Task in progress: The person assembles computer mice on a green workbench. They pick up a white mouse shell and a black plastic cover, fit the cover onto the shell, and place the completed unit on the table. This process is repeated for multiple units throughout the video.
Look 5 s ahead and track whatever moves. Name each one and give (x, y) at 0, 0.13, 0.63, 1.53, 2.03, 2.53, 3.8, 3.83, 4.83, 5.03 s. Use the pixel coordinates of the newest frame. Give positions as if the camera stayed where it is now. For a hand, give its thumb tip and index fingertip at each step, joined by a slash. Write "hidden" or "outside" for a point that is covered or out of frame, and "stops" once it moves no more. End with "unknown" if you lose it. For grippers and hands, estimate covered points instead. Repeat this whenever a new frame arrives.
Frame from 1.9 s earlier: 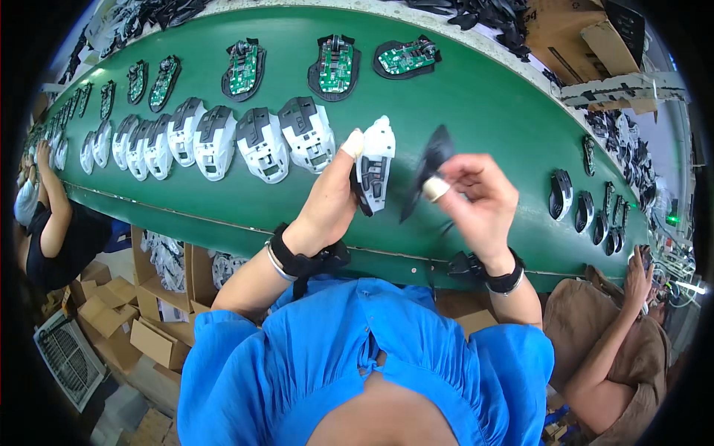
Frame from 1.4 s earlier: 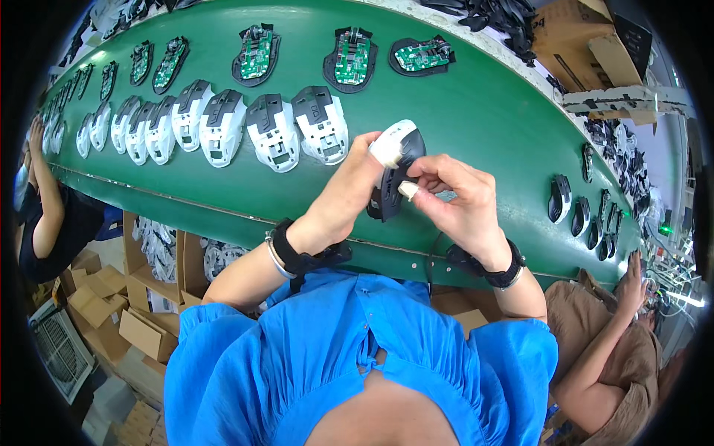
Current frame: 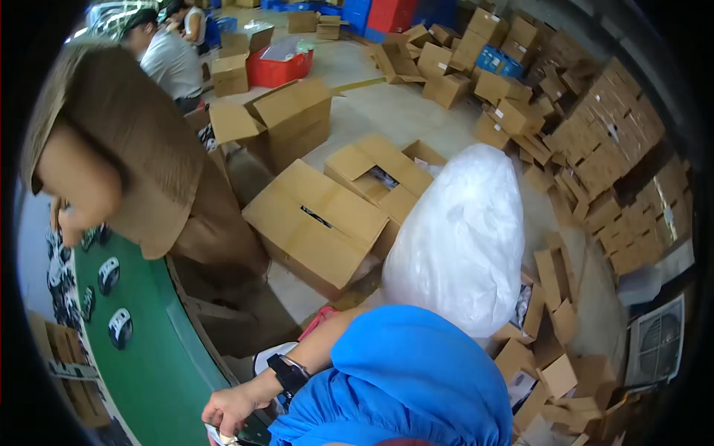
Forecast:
white mouse shell: (220, 436) (217, 431) (214, 429) (208, 425) outside (189, 441) hidden hidden hidden (117, 344)
white mouse shell: outside outside outside outside outside outside (253, 431) (251, 430) (260, 419) (258, 418)
black plastic cover: hidden hidden hidden hidden hidden hidden hidden hidden (151, 433) (155, 411)
left hand: (230, 428)/(204, 417) (229, 424)/(202, 411) (231, 428)/(203, 413) (246, 442)/(215, 434) outside outside outside outside outside outside
right hand: (230, 442)/(219, 442) (226, 436)/(218, 438) (220, 442)/(214, 443) (219, 436)/(199, 424) outside (191, 440)/outside (125, 416)/(110, 415) (124, 424)/(114, 425) (139, 429)/(143, 436) (150, 401)/(153, 415)

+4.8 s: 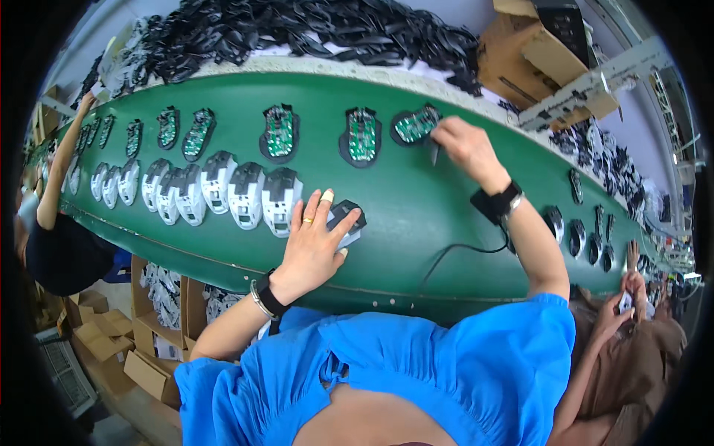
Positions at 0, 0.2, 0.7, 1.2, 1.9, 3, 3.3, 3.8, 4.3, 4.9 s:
white mouse shell: (345, 223) (349, 226) (339, 215) (330, 201) (333, 207) (298, 215) (289, 222) (304, 212) (313, 204) (311, 207)
black plastic cover: (434, 149) (448, 189) (432, 183) (344, 192) (361, 211) hidden hidden hidden (302, 231) (293, 216)
black plastic cover: hidden hidden hidden hidden hidden (318, 36) (356, 77) (392, 234) (360, 213) (319, 209)
left hand: (344, 248)/(348, 200) (348, 243)/(341, 197) (340, 199)/(343, 190) (317, 175)/(326, 173) (330, 252)/(330, 191) (289, 199)/(326, 188) (291, 221)/(311, 193) (295, 197)/(321, 196) (289, 179)/(324, 171) (310, 199)/(327, 185)
right hand: (446, 139)/(438, 134) (459, 196)/(447, 184) (433, 189)/(438, 187) (350, 214)/(356, 206) (348, 238)/(346, 215) (321, 37)/(329, 27) (362, 79)/(362, 75) (407, 227)/(401, 216) (362, 234)/(374, 207) (332, 233)/(335, 193)

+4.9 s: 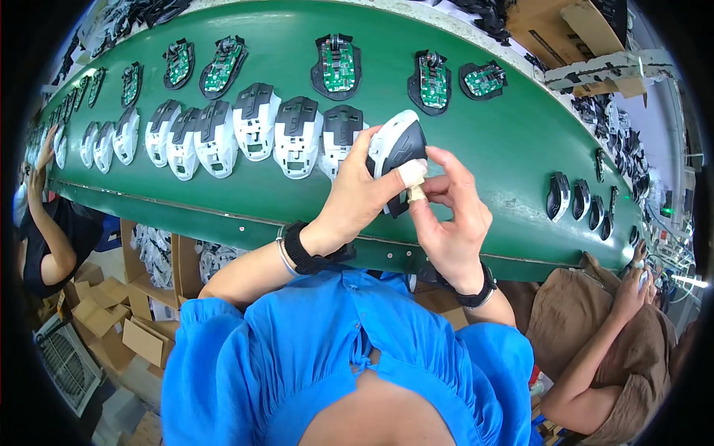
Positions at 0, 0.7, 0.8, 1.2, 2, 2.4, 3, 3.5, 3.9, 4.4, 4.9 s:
white mouse shell: (394, 156) (392, 168) (397, 166) (397, 204) (397, 210) (506, 161) (537, 162) stops
black plastic cover: (371, 165) (368, 178) (371, 176) (359, 213) hidden hidden hidden hidden hidden hidden hidden
black plastic cover: (406, 159) (405, 172) (411, 173) (405, 229) (403, 228) (497, 160) hidden hidden hidden hidden hidden
white mouse shell: (340, 136) (340, 136) (340, 136) (340, 136) (340, 136) (331, 140) (317, 145) (322, 154) (352, 180) (339, 191) (337, 188)
black plastic cover: hidden hidden hidden hidden hidden hidden outside (417, 111) (424, 132) (425, 130) (452, 151)
left hand: (405, 148)/(403, 131) (403, 172)/(391, 140) (415, 187)/(396, 140) (406, 241)/(402, 165) (379, 252)/(389, 194) (378, 200)/(401, 120) (324, 190)/(336, 133) (326, 181)/(308, 123) (326, 198)/(348, 153) (348, 192)/(350, 167) (328, 158)/(353, 159)
right hand: (417, 187)/(437, 144) (408, 205)/(432, 151) (404, 211)/(435, 155) (424, 220)/(418, 160) (401, 238)/(401, 186) (499, 176)/(520, 164) outside (436, 126)/(420, 114) (427, 139)/(436, 123) (419, 135)/(442, 134) (458, 146)/(457, 146)

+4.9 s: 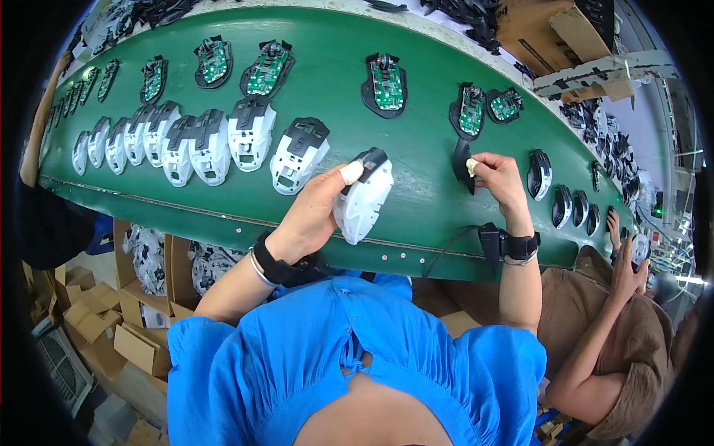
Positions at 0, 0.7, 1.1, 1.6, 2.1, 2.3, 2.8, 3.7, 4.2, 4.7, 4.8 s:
white mouse shell: (364, 195) (376, 165) (389, 157) (388, 159) (358, 127) (356, 127) (354, 140) (345, 143) (340, 131) (332, 133) (334, 126)
black plastic cover: (463, 165) (400, 165) (400, 165) (390, 171) (376, 154) (375, 153) (414, 172) (373, 148) (374, 142) (361, 137) (367, 130)
left hand: (357, 166)/(377, 169) (364, 130)/(388, 138) (377, 144)/(387, 137) (377, 189)/(380, 139) (366, 134)/(343, 111) (364, 130)/(341, 111) (332, 109)/(351, 115) (318, 109)/(349, 113) (307, 104)/(337, 105) (324, 119)/(334, 114) (348, 165)/(341, 115)
right hand: (469, 160)/(467, 160) (404, 176)/(408, 168) (404, 174)/(404, 159) (389, 198)/(394, 174) (372, 183)/(400, 144) (370, 177)/(390, 149) (407, 183)/(408, 158) (377, 162)/(386, 144) (372, 166)/(387, 138) (359, 159)/(380, 126) (361, 154)/(387, 122)

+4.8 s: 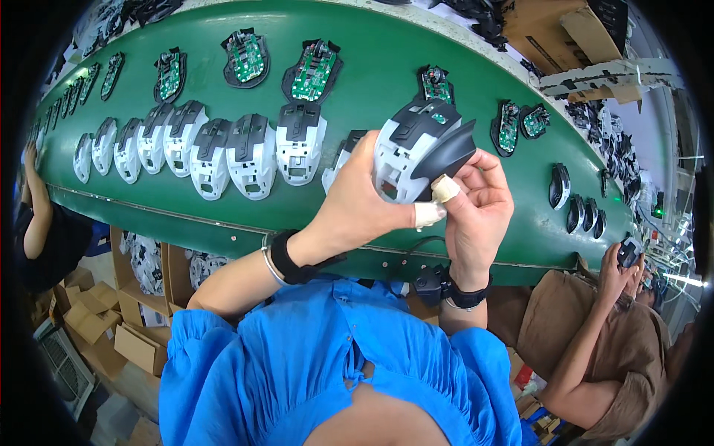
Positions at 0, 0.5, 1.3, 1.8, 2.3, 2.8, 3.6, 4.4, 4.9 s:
white mouse shell: (413, 151) (402, 204) (349, 183) (335, 198) (291, 168) (320, 182) (347, 159) (378, 152) (389, 176)
black plastic cover: (444, 157) (422, 236) hidden hidden hidden hidden (300, 194) hidden hidden
black plastic cover: hidden hidden hidden outside (399, 4) (436, 187) (340, 168) (373, 174) (394, 209)
left hand: (424, 191)/(410, 135) (393, 256)/(397, 176) (354, 156)/(381, 151) (320, 188)/(349, 148) (261, 139)/(314, 124) (321, 186)/(352, 159) (292, 136)/(335, 126) (363, 220)/(360, 140) (365, 227)/(369, 166)
right hand: (439, 182)/(462, 150) (444, 233)/(454, 152) (379, 91)/(361, 49) outside (430, 15)/(419, 0) (452, 196)/(459, 170) (351, 194)/(378, 144) (409, 149)/(390, 110) (396, 220)/(395, 161)

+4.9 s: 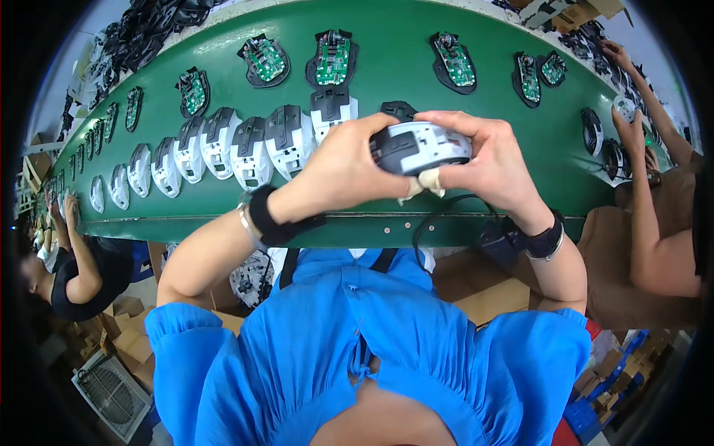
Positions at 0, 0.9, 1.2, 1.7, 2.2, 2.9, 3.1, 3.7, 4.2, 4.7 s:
white mouse shell: (421, 148) (551, 130) stops
white mouse shell: (398, 113) (398, 113) (339, 110) (264, 114) (254, 124) (292, 154) (271, 155) (262, 149) (252, 136) (258, 169)
black plastic cover: hidden hidden hidden hidden outside (368, 157) (348, 142) (285, 129) (292, 115) (294, 182)
white mouse shell: (332, 114) (332, 114) (332, 114) (226, 125) (231, 130) stops
white mouse shell: (290, 140) (290, 140) (290, 140) (190, 151) (195, 154) stops
white mouse shell: (252, 153) (252, 153) (252, 153) (174, 165) stops
white mouse shell: (221, 143) (221, 143) (221, 143) (157, 148) (156, 156) stops
white mouse shell: (191, 149) (191, 149) (191, 149) (135, 156) (138, 163) stops
left hand: (406, 191)/(399, 136) (301, 390)/(265, 308) (285, 173)/(263, 117) (194, 183)/(182, 141) (270, 143)/(233, 108) (286, 177)/(286, 128) (277, 160)/(269, 130) (247, 116)/(269, 118) (292, 177)/(259, 110) (283, 222)/(262, 135)
right hand: (434, 177)/(421, 125) (496, 140)/(516, 96) (371, 184)/(317, 150) (243, 189)/(198, 162) outside (369, 163)/(382, 152) (351, 149)/(355, 140) (294, 142)/(295, 118) (294, 143)/(294, 112) (288, 209)/(286, 180)

